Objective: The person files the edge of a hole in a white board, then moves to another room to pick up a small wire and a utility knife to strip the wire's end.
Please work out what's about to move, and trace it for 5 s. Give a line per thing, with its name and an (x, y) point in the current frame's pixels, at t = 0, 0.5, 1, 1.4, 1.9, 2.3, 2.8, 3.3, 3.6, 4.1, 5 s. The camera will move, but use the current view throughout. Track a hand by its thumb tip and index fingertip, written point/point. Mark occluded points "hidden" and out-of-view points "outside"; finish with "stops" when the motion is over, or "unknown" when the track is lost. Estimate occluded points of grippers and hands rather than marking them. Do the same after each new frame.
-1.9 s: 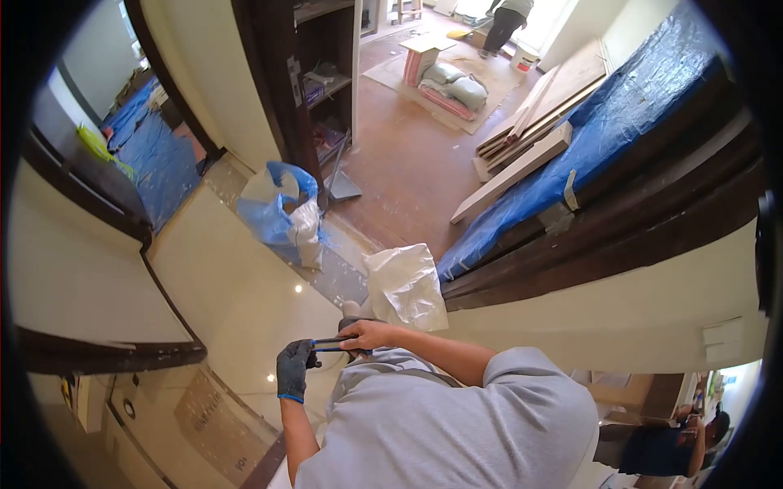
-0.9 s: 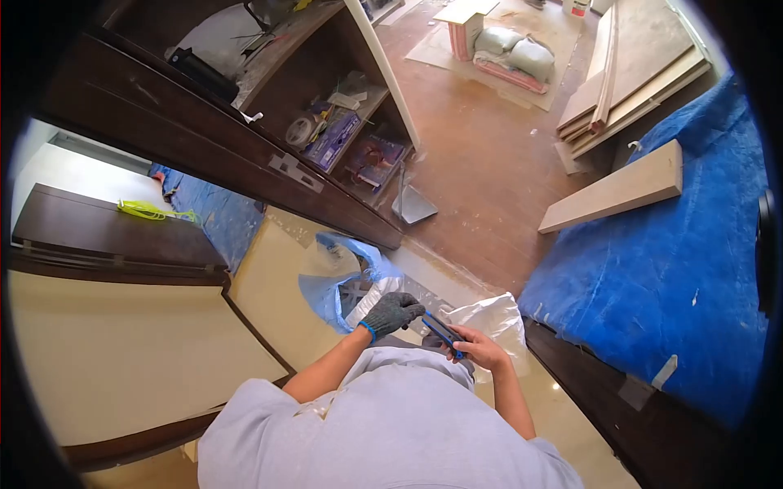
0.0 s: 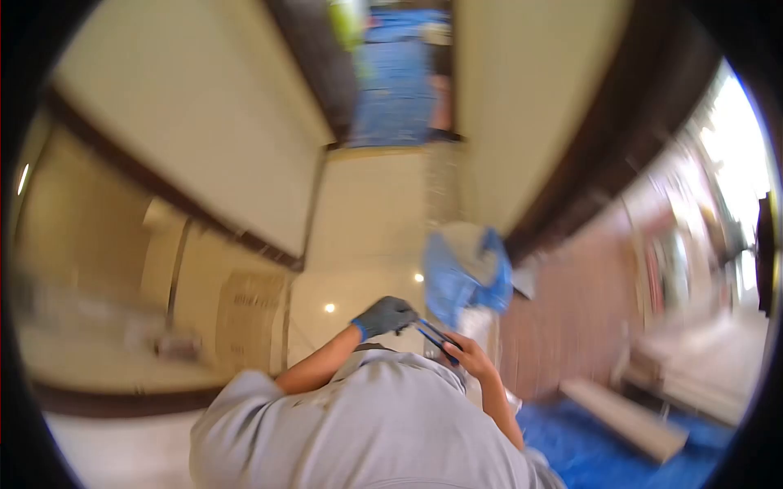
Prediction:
blue and black utility knife: (438, 341) (298, 327) (222, 334) (196, 308) (170, 273) (157, 264) (145, 256) (153, 257) (158, 262) (164, 252) (150, 226)
left hand: (417, 317)/(411, 325) (263, 320)/(269, 328) (210, 345)/(217, 347) (178, 319)/(185, 326) (162, 281)/(166, 283) (148, 261)/(153, 265) (146, 252)/(148, 256) (150, 246)/(153, 250) (152, 249)/(155, 253) (160, 236)/(163, 241) (153, 210)/(155, 212)
right hand: (445, 344)/(438, 339) (299, 330)/(302, 326) (219, 331)/(226, 333) (194, 307)/(201, 310) (168, 271)/(173, 275) (154, 262)/(159, 266) (144, 255)/(147, 259) (151, 257)/(155, 260) (155, 262)/(159, 266) (162, 251)/(165, 253) (158, 196)/(162, 198)

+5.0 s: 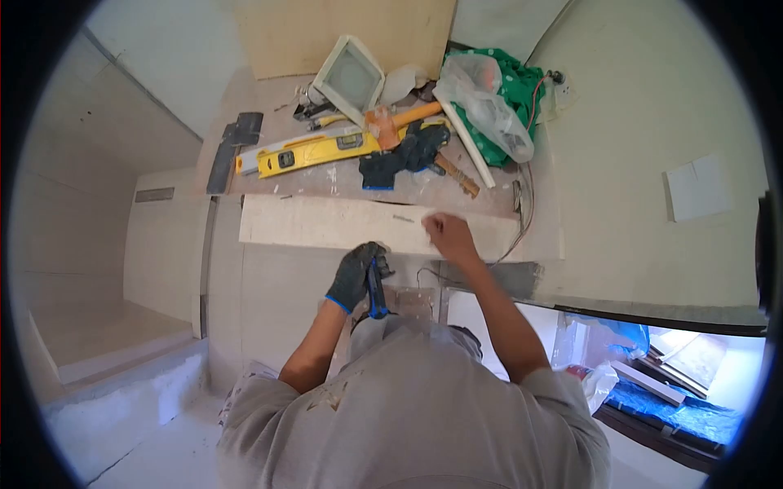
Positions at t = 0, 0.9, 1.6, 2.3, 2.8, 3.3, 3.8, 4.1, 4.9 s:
blue and black utility knife: (376, 289) (380, 282) (372, 280) (368, 293) (355, 291) (371, 297) (380, 289) stops
short thin wire piece: hidden (437, 209) (400, 231) (394, 250) (414, 242) (453, 236) (470, 232) (469, 229) (462, 226)
left hand: (370, 246)/(381, 250) (390, 235)/(397, 233) (383, 232)/(390, 224) (378, 246)/(384, 242) (353, 240)/(357, 237) (379, 248)/(383, 247) (391, 243)/(394, 240) stops
right hand: (424, 223)/(428, 226) (437, 214)/(437, 216) (410, 241)/(413, 239) (400, 259)/(402, 249) (415, 252)/(407, 231) (447, 250)/(447, 216) (473, 241)/(466, 217) (474, 238)/(463, 211) (463, 238)/(458, 211)

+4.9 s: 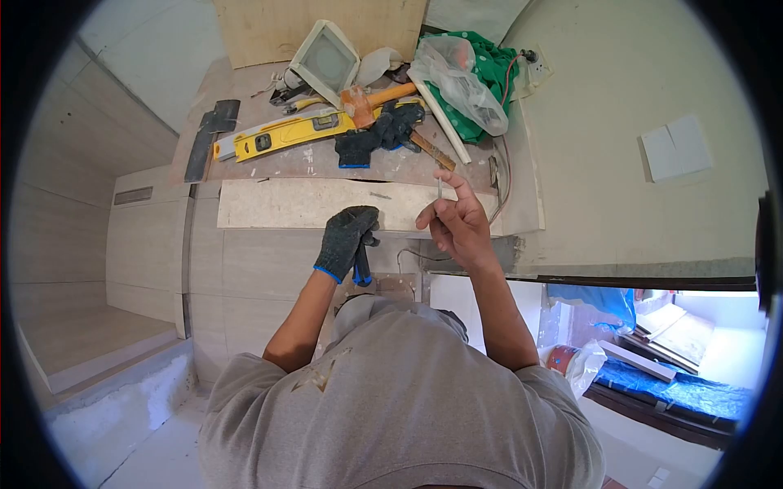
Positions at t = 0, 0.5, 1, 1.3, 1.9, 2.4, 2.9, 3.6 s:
blue and black utility knife: (361, 264) (357, 269) (355, 280) (352, 280) (347, 279) (376, 283) (480, 307) (563, 404)
short thin wire piece: (439, 188) (420, 200) (400, 236) (396, 244) hidden hidden hidden hidden
left hand: (371, 212)/(375, 213) (364, 220)/(369, 219) (388, 235)/(393, 237) (386, 239)/(390, 243) (362, 230)/(365, 234) (387, 231)/(390, 238) (498, 288)/(501, 287) (581, 390)/(573, 393)
right hand: (441, 199)/(434, 175) (422, 208)/(414, 188) (402, 242)/(402, 239) (400, 250)/(401, 248) (409, 193)/(414, 179) (396, 278)/(394, 266) (463, 317)/(460, 310) (570, 398)/(556, 397)

